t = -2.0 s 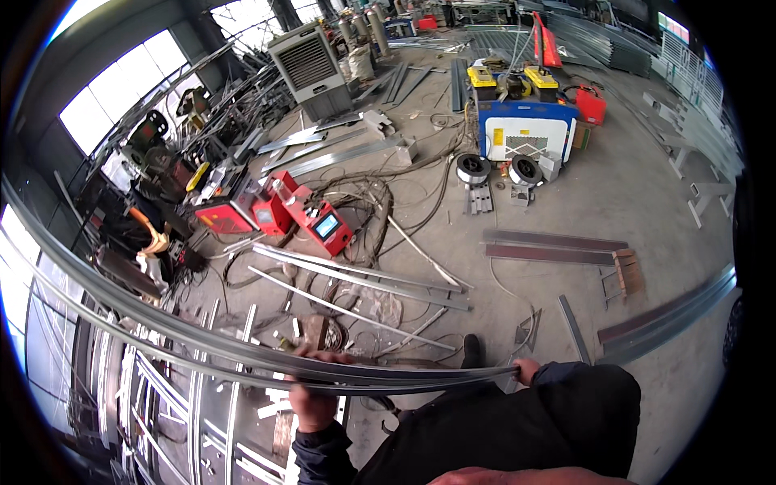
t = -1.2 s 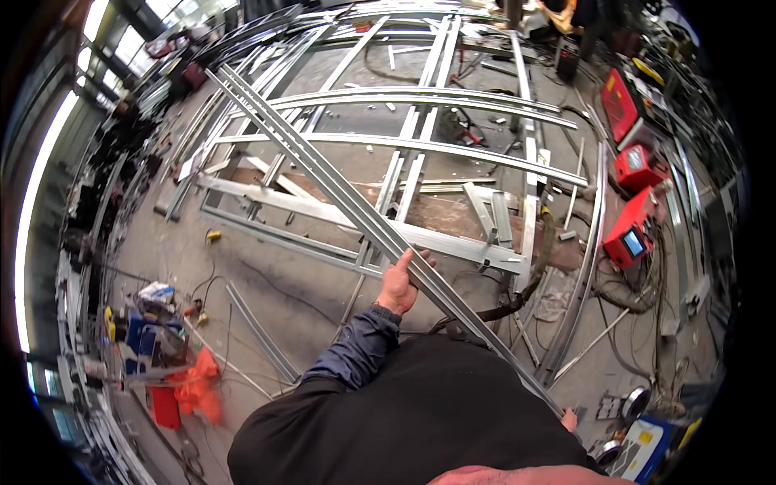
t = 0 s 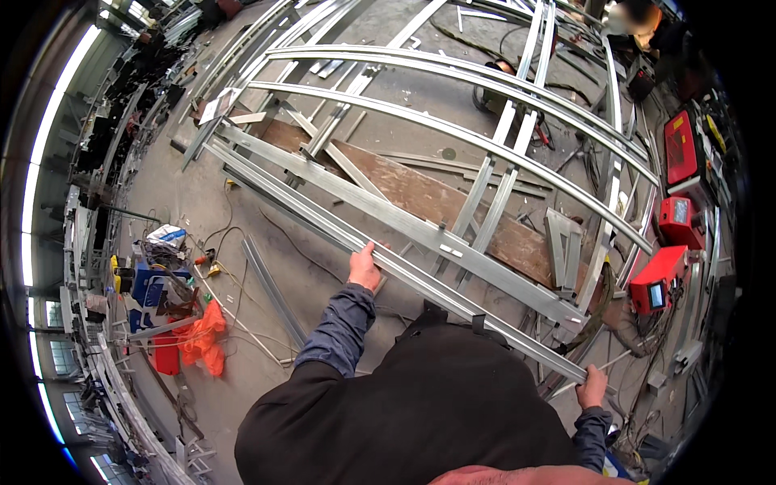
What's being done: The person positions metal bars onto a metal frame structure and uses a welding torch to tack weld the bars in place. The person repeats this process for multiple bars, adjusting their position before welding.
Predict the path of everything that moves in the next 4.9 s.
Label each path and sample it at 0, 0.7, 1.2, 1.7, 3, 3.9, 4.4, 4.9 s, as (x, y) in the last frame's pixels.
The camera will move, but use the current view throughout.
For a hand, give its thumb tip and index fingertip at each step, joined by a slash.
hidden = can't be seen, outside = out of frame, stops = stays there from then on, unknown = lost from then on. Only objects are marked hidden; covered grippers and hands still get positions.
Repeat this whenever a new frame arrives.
bundle of long metal bars: (378, 257) (410, 291) (385, 269) (418, 291) stops
thin metal bar: hidden hidden hidden (371, 243) (402, 229) (418, 232) (414, 238) (446, 261)
left hand: (370, 242)/(375, 241) (335, 231)/(335, 241) (335, 231)/(337, 238) (366, 228)/(366, 227) (438, 236)/(437, 240) (455, 237)/(453, 241) (456, 248)/(453, 250) (438, 246)/(434, 253)
right hand: (583, 383)/(587, 376) (542, 372)/(545, 360) (534, 365)/(541, 342) (559, 367)/(566, 353) (582, 336)/(591, 338) (589, 341)/(596, 342) (591, 342)/(601, 344) (579, 338)/(585, 335)

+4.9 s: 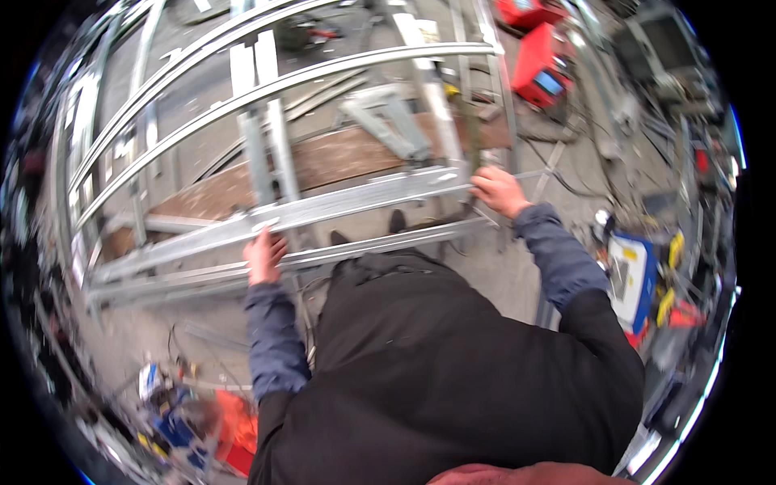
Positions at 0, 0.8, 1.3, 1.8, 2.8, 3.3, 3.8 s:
thin metal bar: (291, 226) (293, 228) (288, 229) (285, 231) (253, 235) stops
long galvanized metal bar: hidden hidden hidden hidden (266, 270) (246, 272) (229, 275)
left hand: (265, 225)/(270, 231) (263, 248)/(252, 223) (263, 247)/(254, 219) (254, 245)/(250, 234) (257, 273)/(244, 262) (226, 281)/(213, 286) (198, 267)/(202, 269)
right hand: (473, 192)/(477, 184) (465, 196)/(470, 189) (447, 192)/(441, 182) (447, 199)/(442, 191) (427, 251)/(420, 237) (395, 249)/(393, 235) (412, 249)/(414, 235)

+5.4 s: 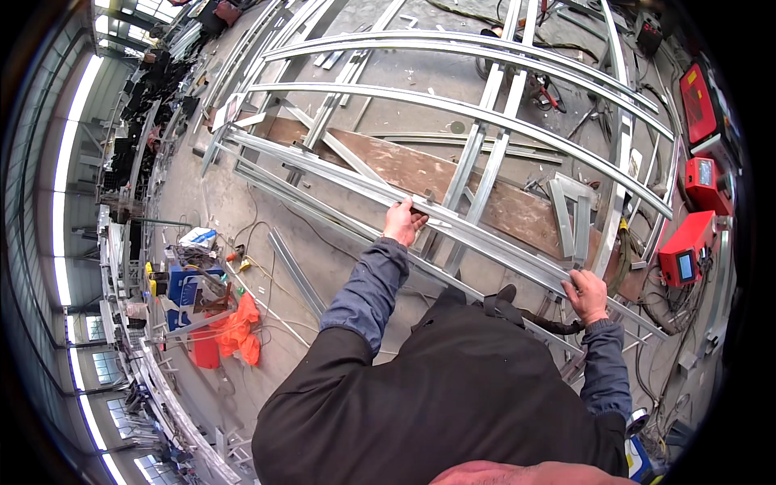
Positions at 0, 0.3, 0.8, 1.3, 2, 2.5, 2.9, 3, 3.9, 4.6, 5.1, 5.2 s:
long galvanized metal bar: (418, 209) (424, 212) (423, 215) (422, 219) (449, 232) (485, 249) (525, 269) (529, 269) (479, 242) (448, 230) (441, 224) (440, 224)
left hand: (407, 197)/(412, 200) (411, 203)/(405, 209) (410, 218)/(410, 201) (403, 220)/(411, 205) (399, 220)/(410, 203) (391, 211)/(403, 198) (399, 215)/(403, 199) (406, 209)/(410, 201) (419, 224)/(427, 216) (429, 228)/(439, 217) stops
right hand: (564, 285)/(572, 277) (561, 288)/(570, 280) (561, 288)/(560, 288) (561, 287)/(559, 283) (561, 290)/(560, 285) (574, 317)/(580, 299) (567, 303)/(576, 291) (565, 303)/(576, 291) (570, 306)/(576, 294) (577, 309)/(583, 295) stops

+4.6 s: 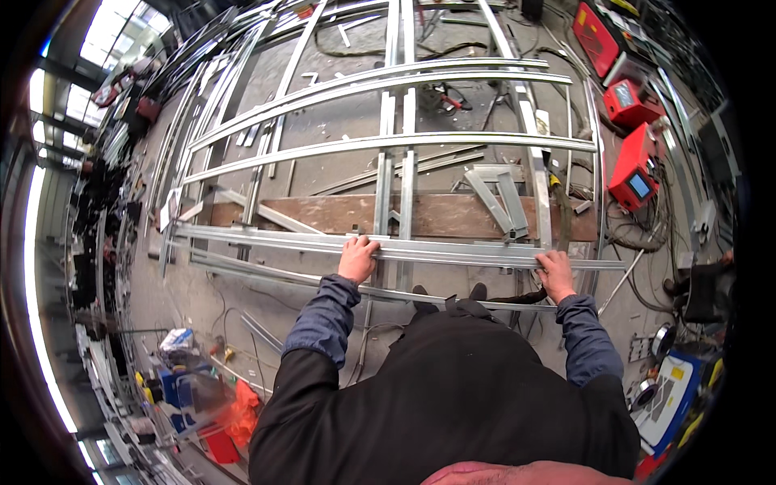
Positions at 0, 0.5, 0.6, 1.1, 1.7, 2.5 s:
bundle of long metal bars: (370, 291) (370, 291) (370, 291) (370, 291) (370, 291) (316, 282)
long galvanized metal bar: (388, 253) (380, 251) (379, 251) (370, 248) (366, 251) (312, 243)
left hand: (371, 259)/(377, 246) (374, 258)/(380, 245) (374, 257)/(379, 245) (372, 275)/(375, 270) (353, 285)/(380, 290) (253, 270)/(248, 266)
right hand: (539, 273)/(538, 257) (543, 271)/(541, 256) (544, 270)/(542, 256) (545, 272)/(543, 255) (547, 272)/(545, 255) (568, 299)/(576, 281)

